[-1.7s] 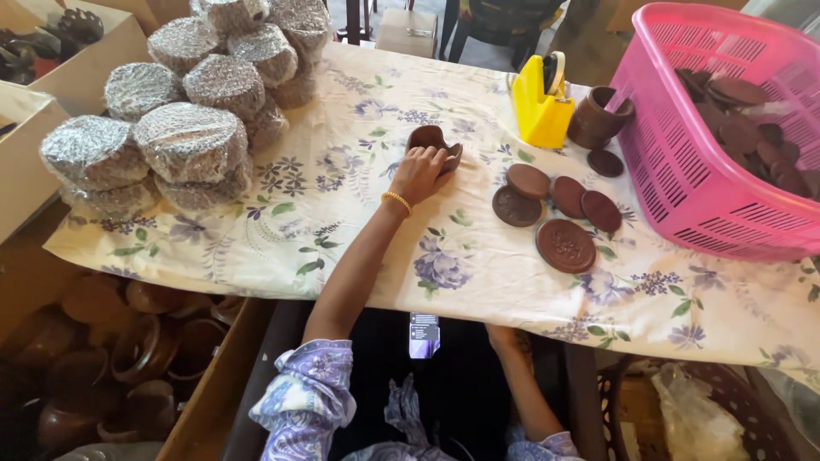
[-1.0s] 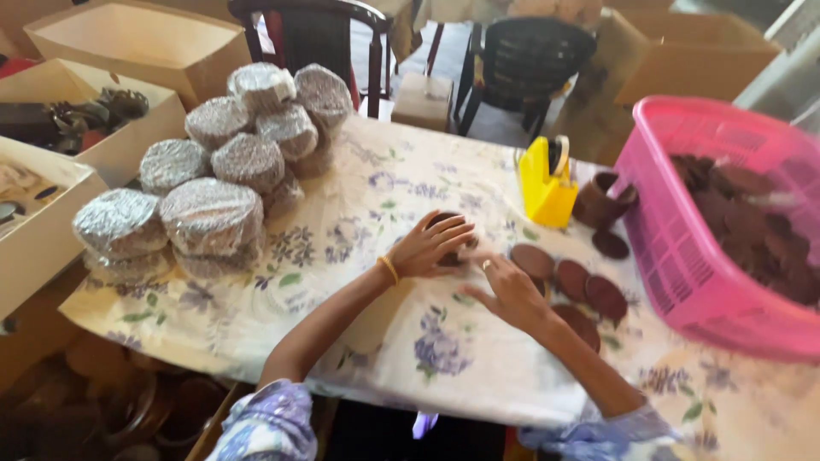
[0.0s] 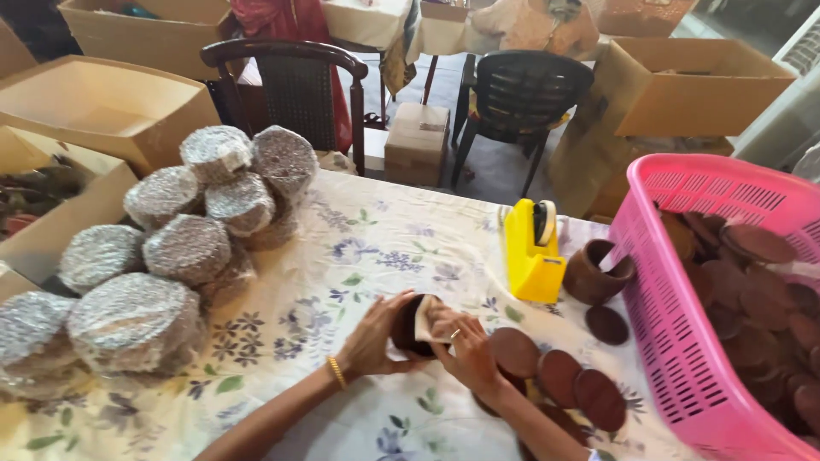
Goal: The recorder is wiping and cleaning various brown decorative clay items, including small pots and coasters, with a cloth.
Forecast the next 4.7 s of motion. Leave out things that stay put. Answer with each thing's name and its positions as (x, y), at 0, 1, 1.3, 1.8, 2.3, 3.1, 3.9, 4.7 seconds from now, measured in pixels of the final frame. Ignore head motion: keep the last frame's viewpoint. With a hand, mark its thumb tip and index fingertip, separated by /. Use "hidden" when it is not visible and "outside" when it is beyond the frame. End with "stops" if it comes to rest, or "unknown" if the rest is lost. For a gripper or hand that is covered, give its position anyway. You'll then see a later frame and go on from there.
brown clay coaster holder with notch: (416, 325) (443, 268) (416, 263) (406, 252) (410, 247) (414, 241) (420, 263) (416, 254)
small beige wiping cloth: (430, 319) (448, 280) (422, 263) (400, 249) (411, 250) (429, 252) (436, 269) (433, 262)
left hand: (420, 364)/(411, 294) (447, 299)/(439, 233) (419, 292)/(417, 236) (375, 234)/(408, 234) (406, 245)/(411, 215) (399, 231)/(413, 212) (418, 261)/(425, 228) (410, 248)/(418, 224)
right hand: (436, 335)/(444, 328) (450, 281)/(447, 271) (427, 248)/(429, 240) (407, 269)/(401, 264) (414, 275)/(415, 264) (430, 264)/(429, 256) (433, 257)/(433, 245) (420, 268)/(421, 256)

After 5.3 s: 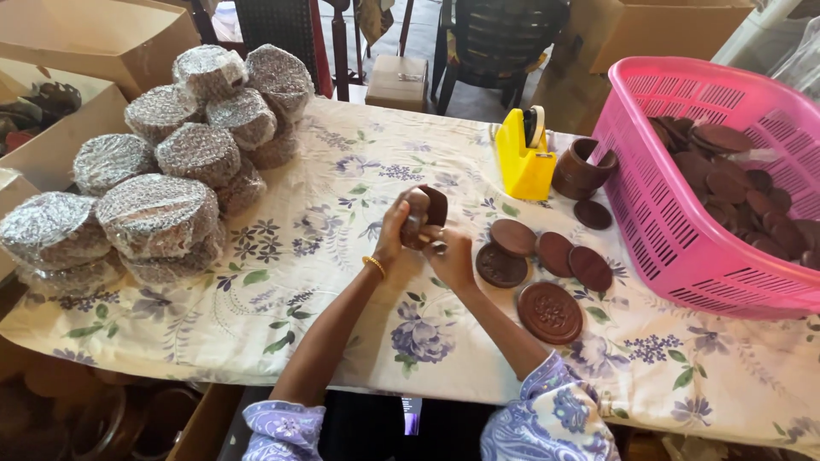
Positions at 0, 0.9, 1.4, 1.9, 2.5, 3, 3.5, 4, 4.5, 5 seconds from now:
brown clay coaster holder with notch: (424, 214) (432, 224) (431, 225) (427, 225) (412, 205) (435, 221) (412, 207) (416, 215) (445, 236) (411, 203)
small beige wiping cloth: (432, 239) (433, 212) (442, 207) (453, 201) (417, 220) (452, 206) (419, 225) (432, 223) (461, 212) (423, 227)
left hand: (403, 201)/(419, 190) (419, 208)/(438, 201) (424, 216)/(433, 193) (427, 215)/(427, 188) (385, 193)/(404, 186) (441, 225)/(425, 180) (376, 197)/(398, 183) (384, 194)/(416, 188) (436, 228)/(449, 206) (383, 194)/(405, 185)
right hand: (425, 241)/(421, 228) (445, 235)/(441, 226) (428, 250)/(423, 235) (460, 214)/(466, 207) (430, 238)/(423, 208) (460, 219)/(454, 192) (420, 242)/(417, 216) (436, 234)/(428, 208) (464, 220)/(460, 192) (434, 232)/(435, 205)

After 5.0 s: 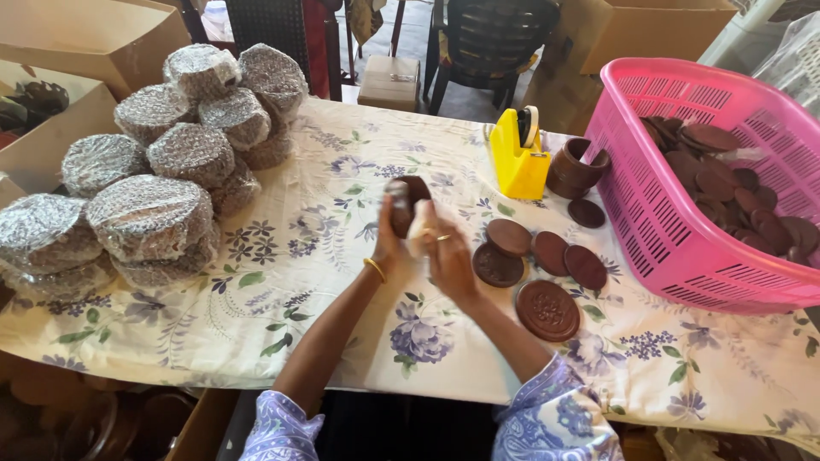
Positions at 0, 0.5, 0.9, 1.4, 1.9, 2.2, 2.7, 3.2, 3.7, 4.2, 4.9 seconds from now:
brown clay coaster holder with notch: (409, 204) (431, 226) (407, 206) (402, 208) (421, 208) (432, 227) (435, 212) (431, 221) (456, 222) (418, 191) (372, 196)
small beige wiping cloth: (422, 228) (451, 218) (413, 235) (411, 222) (434, 239) (434, 229) (434, 210) (428, 212) (423, 214) (487, 197) (503, 210)
left hand: (381, 195)/(403, 186) (444, 238)/(430, 187) (387, 199)/(404, 191) (393, 204)/(400, 192) (420, 202)/(409, 177) (431, 245)/(427, 220) (432, 253)/(432, 231) (440, 258)/(434, 242) (440, 242)/(433, 206) (404, 221)/(408, 207) (373, 210)/(370, 179)
right hand: (432, 234)/(433, 207) (459, 218)/(445, 225) (413, 239)/(418, 223) (421, 222)/(415, 214) (438, 222)/(434, 222) (475, 204)/(465, 215) (413, 249)/(403, 223) (460, 211)/(456, 202) (417, 241)/(407, 216) (486, 212)/(482, 194) (497, 225)/(514, 210)

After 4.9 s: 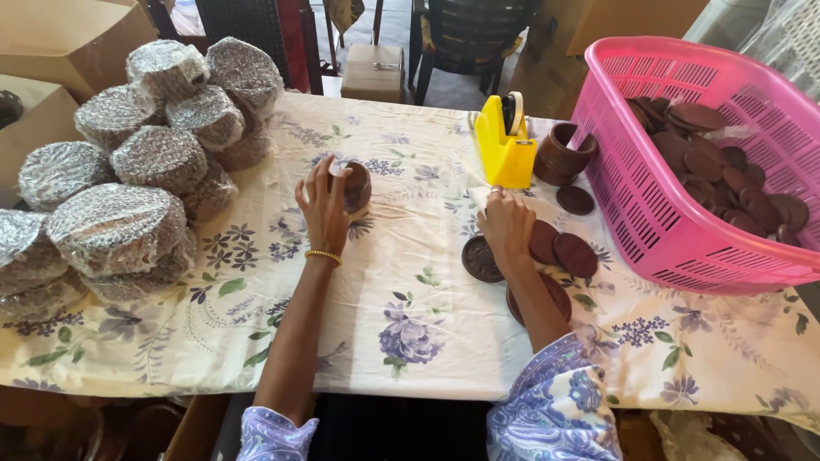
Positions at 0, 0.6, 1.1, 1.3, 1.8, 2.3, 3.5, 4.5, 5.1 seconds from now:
small beige wiping cloth: (484, 196) (464, 210) (435, 216) (457, 204) (430, 217) (406, 220) (398, 201) (419, 198) (423, 199)
round brown clay coaster: hidden (421, 211) (420, 232) (425, 218) (419, 202) (401, 212) (392, 200) (409, 210) (418, 212)
left hand: (354, 201)/(348, 169) (426, 231)/(406, 179) (419, 209)/(420, 199) (410, 206)/(409, 193) (405, 200)/(419, 197) (375, 195)/(411, 185) (371, 186)/(405, 178) (393, 188)/(425, 187) (403, 193)/(432, 197)
right hand: (479, 211)/(495, 195) (441, 204)/(443, 196) (428, 218)/(428, 198) (450, 208)/(455, 186) (416, 227)/(426, 192) (411, 234)/(405, 204) (399, 220)/(393, 198) (424, 215)/(416, 195) (436, 219)/(424, 191)

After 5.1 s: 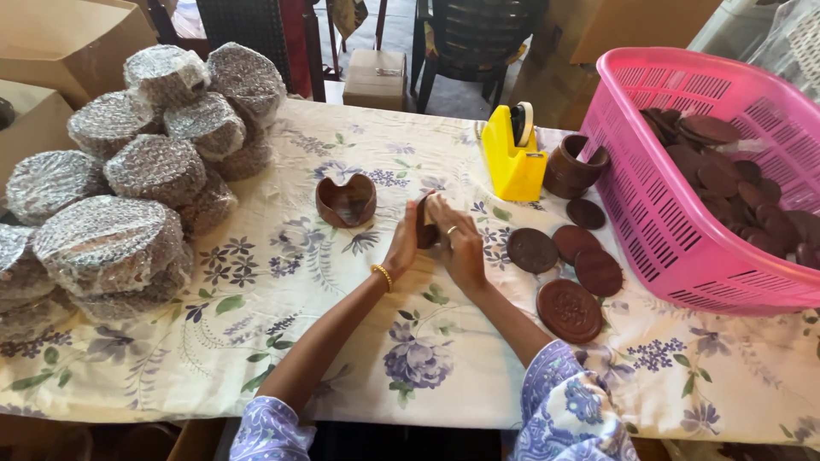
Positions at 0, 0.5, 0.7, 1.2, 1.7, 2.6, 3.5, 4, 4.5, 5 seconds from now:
small beige wiping cloth: (433, 209) (419, 227) (439, 215) (410, 230) (412, 230) (426, 231) (435, 214) (428, 224) (421, 227) (414, 233)
round brown clay coaster: (427, 222) (411, 211) (419, 217) (414, 210) (417, 213) (412, 216) (418, 225) (415, 224) (416, 218) (421, 218)
left hand: (412, 202)/(441, 206) (386, 197)/(425, 197) (396, 198)/(428, 195) (389, 196)/(421, 196) (394, 198)/(426, 191) (390, 197)/(421, 190) (401, 201)/(430, 197) stops
right hand: (446, 228)/(434, 201) (422, 239)/(419, 216) (440, 227)/(437, 207) (417, 240)/(414, 225) (418, 241)/(420, 222) (432, 239)/(429, 229) (432, 224)/(431, 211) (425, 235)/(425, 222) (426, 238)/(422, 222) (416, 239)/(414, 229)

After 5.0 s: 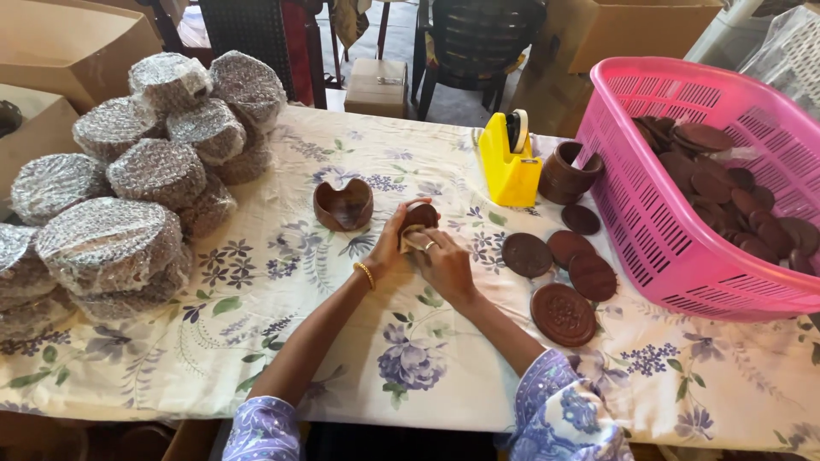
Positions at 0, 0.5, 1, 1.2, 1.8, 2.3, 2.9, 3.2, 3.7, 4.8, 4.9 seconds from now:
small beige wiping cloth: (414, 238) (419, 232) (436, 219) (424, 223) (417, 230) (436, 216) (441, 215) (415, 237) (440, 219) (439, 216) (432, 227)
round brown clay coaster: (420, 223) (418, 226) (419, 231) (428, 230) (421, 229) (426, 235) (427, 233) (416, 221) (428, 236) stops
right hand: (416, 244)/(414, 234) (413, 244)/(419, 238) (433, 223)/(437, 215) (422, 236)/(422, 225) (422, 239)/(415, 226) (440, 226)/(433, 214) (444, 225)/(439, 212) (420, 246)/(418, 230) (444, 228)/(436, 221) (443, 228)/(442, 211) (429, 237)/(429, 221)

